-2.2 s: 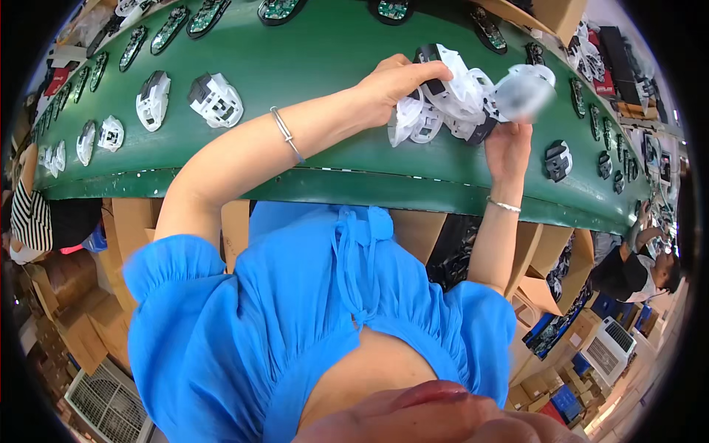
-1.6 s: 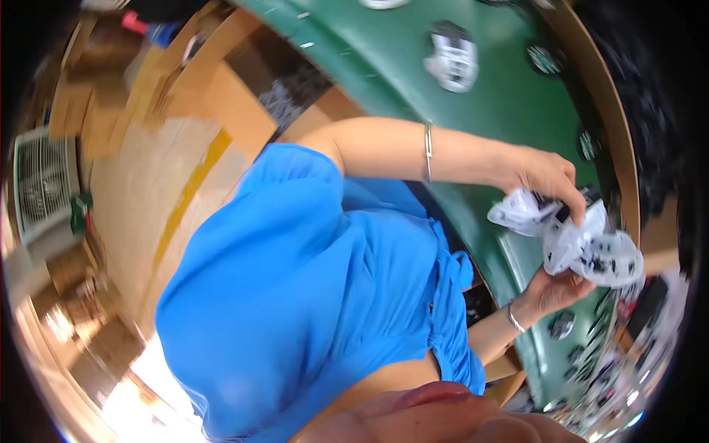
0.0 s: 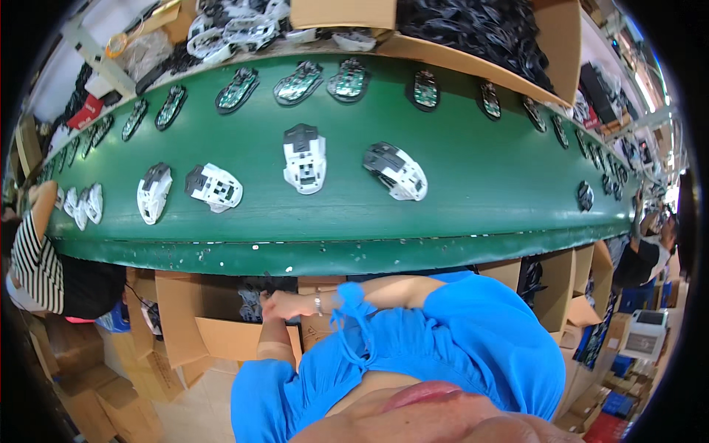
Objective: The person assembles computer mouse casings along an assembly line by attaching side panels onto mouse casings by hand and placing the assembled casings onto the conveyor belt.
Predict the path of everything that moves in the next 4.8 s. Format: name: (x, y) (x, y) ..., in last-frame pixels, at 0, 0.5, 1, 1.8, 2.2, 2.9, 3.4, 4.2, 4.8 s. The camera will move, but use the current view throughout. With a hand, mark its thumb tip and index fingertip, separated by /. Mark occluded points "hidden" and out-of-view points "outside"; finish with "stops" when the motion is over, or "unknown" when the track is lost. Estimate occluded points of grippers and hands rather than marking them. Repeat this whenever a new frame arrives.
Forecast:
bunch of white mouse casings: (254, 302) (298, 303) (298, 303) hidden hidden hidden hidden hidden hidden
white and black mouse casing: (395, 172) (395, 172) (395, 172) (423, 147) (393, 130) (443, 150) (440, 160) (451, 148) (445, 151)
black mouse side panel: hidden hidden hidden hidden (449, 32) (463, 141) (453, 151) (466, 149) (461, 152)
left hand: (258, 281)/(266, 281) (300, 314)/(299, 309) (366, 203)/(411, 153) (427, 162)/(410, 138) (388, 115)/(391, 121) (424, 129)/(436, 132) (430, 135)/(438, 142) (464, 187)/(427, 133) (451, 193)/(417, 151)
right hand: (267, 322)/(265, 319) (458, 260)/(445, 256) (496, 233)/(487, 228) (429, 28)/(435, 22) (443, 29)/(451, 29) (465, 147)/(478, 100) (453, 154)/(465, 106) (462, 159)/(457, 147) (461, 152)/(453, 149)

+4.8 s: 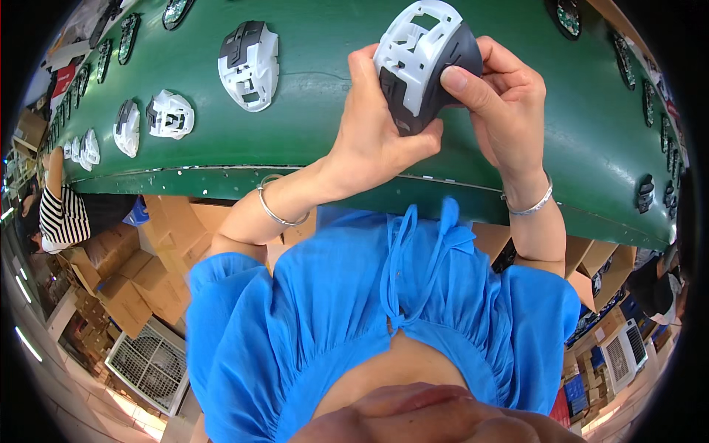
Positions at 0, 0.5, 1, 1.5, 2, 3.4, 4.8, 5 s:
white and black mouse casing: (421, 64) (423, 51) (431, 67) (404, 32) (222, 110) (341, 93) (367, 51) (369, 57)
black mouse side panel: (456, 69) (459, 59) (469, 75) (438, 50) (167, 166) hidden hidden hidden
left hand: (435, 124)/(390, 51) (435, 98)/(383, 27) (453, 127)/(394, 30) (415, 117)/outside (248, 201)/outside (297, 57)/(379, 62) (391, 108)/(347, 32) (397, 125)/(343, 31)
right hand: (454, 70)/(446, 59) (488, 4)/(434, 17) (492, 0)/(434, 19) (504, 19)/(464, 4) (332, 187)/(334, 142) unknown

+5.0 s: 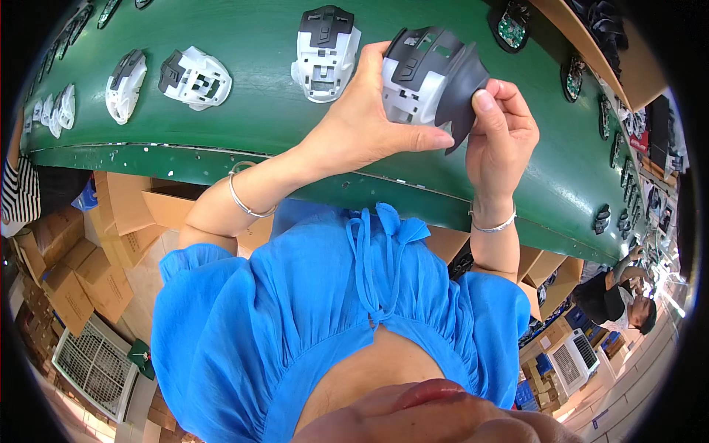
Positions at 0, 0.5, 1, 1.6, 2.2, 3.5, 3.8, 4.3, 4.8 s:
white and black mouse casing: (423, 78) (423, 75) (427, 85) (423, 95) (422, 83) (396, 86) (385, 77) (380, 67) (384, 80)
black mouse side panel: (460, 97) (454, 99) (457, 109) (450, 110) (446, 104) (425, 93) (418, 85) (417, 72) (419, 79)
left hand: (443, 141)/(402, 47) (443, 137)/(399, 45) (446, 130)/(406, 51) (438, 157)/(405, 43) (431, 136)/(397, 27) (407, 110)/(380, 12) (394, 107)/(374, 12) (395, 82)/(362, 2) (404, 91)/outside
right hand: (480, 96)/(482, 88) (474, 92)/(473, 93) (462, 106)/(472, 87) (469, 84)/(459, 73) (463, 93)/(455, 73) (455, 51)/(425, 39) (444, 56)/(425, 47) (446, 40)/(413, 17) (467, 27)/(423, 10)

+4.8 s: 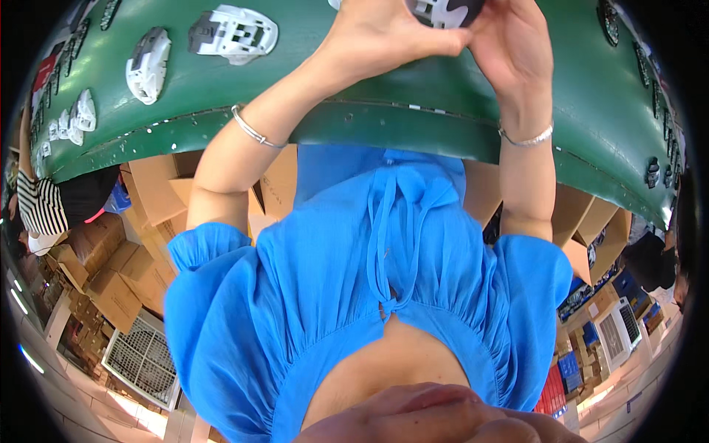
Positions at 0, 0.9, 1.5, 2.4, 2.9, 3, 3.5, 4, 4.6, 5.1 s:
white and black mouse casing: (441, 9) (472, 8) (573, 22) stops
white and black mouse casing: (381, 1) (381, 1) (381, 1) outside outside outside outside outside outside outside
white and black mouse casing: (234, 34) (234, 34) (234, 37) (174, 7) stops
black mouse side panel: hidden (440, 9) (549, 4) stops
black mouse side panel: (472, 11) (506, 12) hidden hidden hidden hidden hidden hidden hidden hidden
black mouse side panel: hidden hidden hidden hidden hidden outside (479, 0) outside outside outside
left hand: (459, 23)/outside (454, 94)/outside (263, 56)/(247, 10) (415, 8)/outside (246, 5)/outside outside (354, 2)/outside outside outside (354, 12)/outside

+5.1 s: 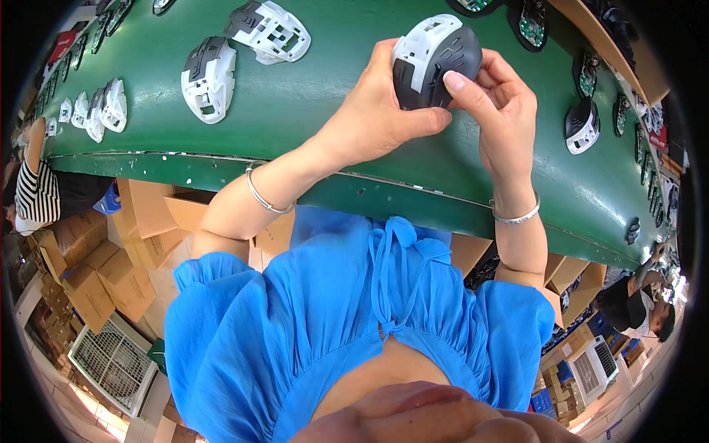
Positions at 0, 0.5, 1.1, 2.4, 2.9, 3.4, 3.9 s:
white and black mouse casing: (428, 62) (421, 58) (416, 64) (359, 55) (344, 58) (349, 42) (355, 57)
black mouse side panel: (455, 66) (454, 67) (449, 65) hidden (349, 23) outside hidden
left hand: (446, 116)/(417, 51) (431, 116)/(402, 36) (433, 112)/(385, 24) (341, 46)/(376, 47) (342, 56)/(386, 47) (319, 6)/(379, 26) (354, 29)/(374, 33)
right hand: (443, 74)/(452, 66) (448, 71)/(444, 59) (471, 11)/(427, 28) (585, 0)/(589, 4) unknown

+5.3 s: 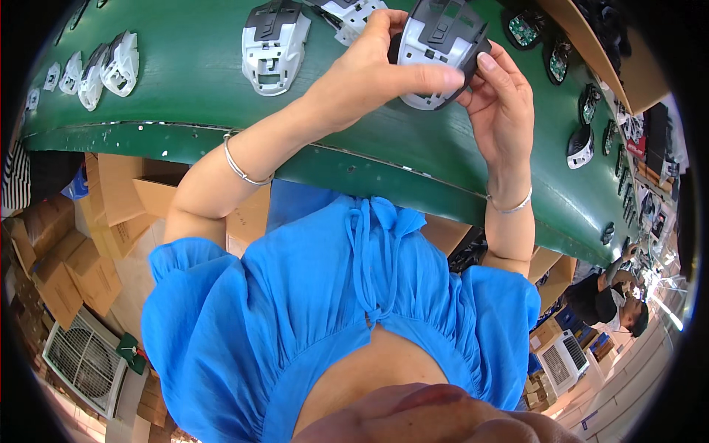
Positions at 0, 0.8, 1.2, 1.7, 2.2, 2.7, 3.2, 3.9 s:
white and black mouse casing: (439, 51) (431, 63) (427, 69) (430, 73) (447, 64) (461, 59) (454, 56) (419, 44)
black mouse side panel: (470, 66) (487, 83) (461, 77) (462, 78) (479, 80) (491, 82) (485, 77) (454, 48)
left hand: (455, 75)/(424, 24) (452, 50)/(455, 44) (455, 61)/(458, 52) (464, 70)/(464, 56) (450, 121)/(425, 6) (444, 108)/(433, 7) (443, 114)/(433, 14) (408, 80)/(408, 2)
right hand: (487, 61)/(470, 41) (507, 71)/(508, 56) (471, 66)/(474, 58) (470, 67)/(471, 62) (494, 63)/(476, 43) (506, 77)/(491, 49) (500, 63)/(479, 54) (466, 10)/(448, 20)

